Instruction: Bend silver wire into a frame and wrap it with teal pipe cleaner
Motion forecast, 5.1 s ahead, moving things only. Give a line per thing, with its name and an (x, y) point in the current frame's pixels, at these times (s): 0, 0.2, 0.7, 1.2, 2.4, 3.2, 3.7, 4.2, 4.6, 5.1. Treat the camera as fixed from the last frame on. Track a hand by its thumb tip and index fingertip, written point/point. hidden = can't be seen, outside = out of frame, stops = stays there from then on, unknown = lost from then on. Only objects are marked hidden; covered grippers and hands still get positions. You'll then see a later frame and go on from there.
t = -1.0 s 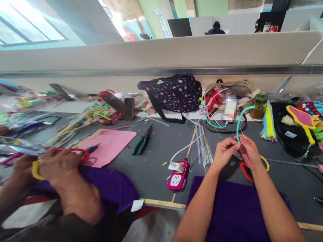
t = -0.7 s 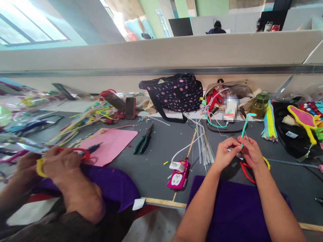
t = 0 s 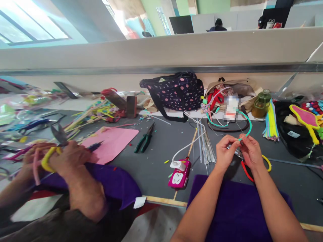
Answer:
teal pipe cleaner on thin silver wire: (249, 128) (251, 128) (251, 127) (251, 127) (256, 127) (253, 125) (256, 124) (253, 124) (241, 127) (241, 127)

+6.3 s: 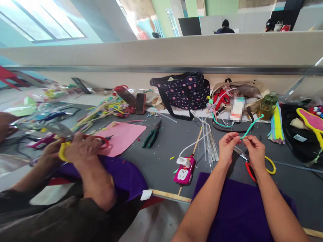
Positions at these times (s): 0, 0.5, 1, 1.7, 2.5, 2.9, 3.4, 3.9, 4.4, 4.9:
teal pipe cleaner on thin silver wire: (251, 126) (251, 133) (252, 131) (257, 135) (251, 128) (251, 129) (250, 130) (250, 130) (253, 129) (259, 134)
left hand: (241, 137)/(238, 135) (242, 138)/(240, 136) (243, 139)/(240, 138) (244, 140)/(240, 139) (241, 138)/(240, 136) (238, 136)/(240, 136) (242, 138)/(241, 137) (241, 138)/(241, 137) (244, 141)/(242, 139) (246, 143)/(243, 141)
right hand: (244, 139)/(243, 139) (248, 137)/(249, 137) (249, 136)/(251, 133) (264, 134)/(266, 135) (245, 138)/(245, 137) (246, 138)/(246, 139) (244, 139)/(245, 139) (245, 138)/(246, 139) (248, 137)/(250, 135) (269, 135)/(274, 133)

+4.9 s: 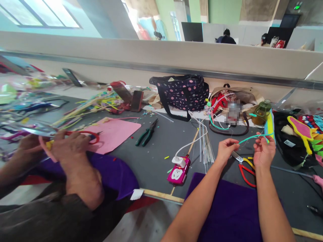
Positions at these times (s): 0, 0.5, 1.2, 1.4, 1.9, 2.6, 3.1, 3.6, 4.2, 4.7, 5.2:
teal pipe cleaner on thin silver wire: (253, 137) (252, 136) (258, 137) (259, 141) (253, 135) (250, 133) (248, 131) (245, 139) (236, 154) (249, 166) (252, 164)
left hand: (240, 145)/(238, 143) (240, 145)/(238, 143) (243, 150)/(241, 147) (242, 149)/(240, 147) (241, 147)/(238, 145) (239, 147)/(236, 144) (240, 146)/(237, 144) (237, 144)/(235, 142) (234, 140)/(234, 142) (238, 142)/(236, 144) (239, 145)/(238, 145)
right hand: (262, 138)/(267, 137) (261, 137)/(259, 136) (260, 138)/(266, 134) (260, 139)/(269, 133) (258, 141)/(255, 132) (277, 140)/(268, 130) (266, 137)/(255, 131) (241, 144)/(237, 140) (237, 146)/(235, 140) (238, 142)/(237, 148) (241, 141)/(240, 148)

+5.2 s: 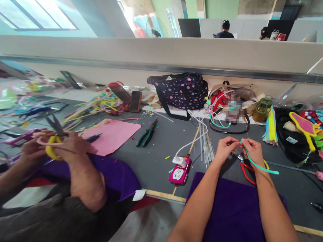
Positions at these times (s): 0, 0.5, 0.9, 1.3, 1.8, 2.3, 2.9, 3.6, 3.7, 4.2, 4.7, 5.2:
teal pipe cleaner on thin silver wire: (254, 163) (251, 156) (248, 141) (232, 132) (228, 130) (230, 127) (237, 127) (232, 131) (232, 131) (230, 134) (238, 140) (240, 142)
left hand: (239, 144)/(239, 143) (238, 142)/(237, 143) (239, 141)/(237, 143) (240, 142)/(239, 143) (241, 142)/(241, 144) (240, 142)/(241, 139) (241, 143)/(242, 139) (238, 140)/(237, 136) (237, 139)/(236, 135) (227, 135)/(221, 129) (222, 131)/(218, 127) (225, 131)/(229, 134)
right hand: (242, 139)/(241, 146) (244, 140)/(241, 140) (241, 141)/(241, 140) (242, 140)/(241, 140) (243, 140)/(243, 141) (244, 140)/(242, 141) (243, 141)/(241, 142) (243, 140)/(241, 142) (243, 140)/(242, 141) (244, 141)/(244, 142) (254, 140)/(254, 140) (258, 140)/(259, 142)

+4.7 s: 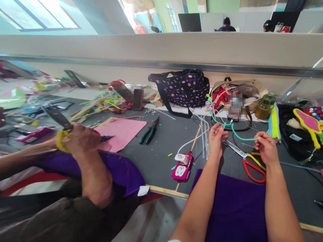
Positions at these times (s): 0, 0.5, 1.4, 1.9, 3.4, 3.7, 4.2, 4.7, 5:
teal pipe cleaner on thin silver wire: (240, 138) (242, 139) (238, 135) (236, 135) (244, 134) (253, 129) (238, 134) (238, 134) (235, 133)
left hand: (224, 128)/(220, 125) (227, 129)/(231, 131) (224, 130)/(223, 133) (222, 132)/(220, 133) (228, 130)/(224, 130) (224, 129)/(221, 129) (244, 137)/(245, 137) (232, 132)/(231, 133) (225, 128)/(223, 132)
right hand: (257, 137)/(257, 137) (260, 137)/(261, 139) (256, 138)/(256, 138) (253, 136)/(254, 136) (262, 134)/(263, 134) (265, 133)/(266, 135) (257, 135)/(258, 135) (254, 134)/(256, 136) (253, 135)/(254, 137)

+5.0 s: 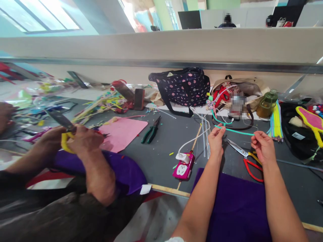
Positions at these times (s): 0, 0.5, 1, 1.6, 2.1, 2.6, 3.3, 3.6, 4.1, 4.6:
teal pipe cleaner on thin silver wire: (236, 132) (239, 133) (237, 132) (236, 133) (237, 133) (237, 132) (237, 133) (237, 133) (239, 142) (234, 139)
right hand: (254, 134)/(256, 136) (257, 133)/(258, 134) (253, 134)/(254, 136) (252, 135)/(252, 137) (254, 134)/(254, 134) (252, 134)/(254, 137) (252, 135)/(253, 136) (251, 135)/(252, 137) (257, 131)/(253, 134) (237, 144)/(236, 142)

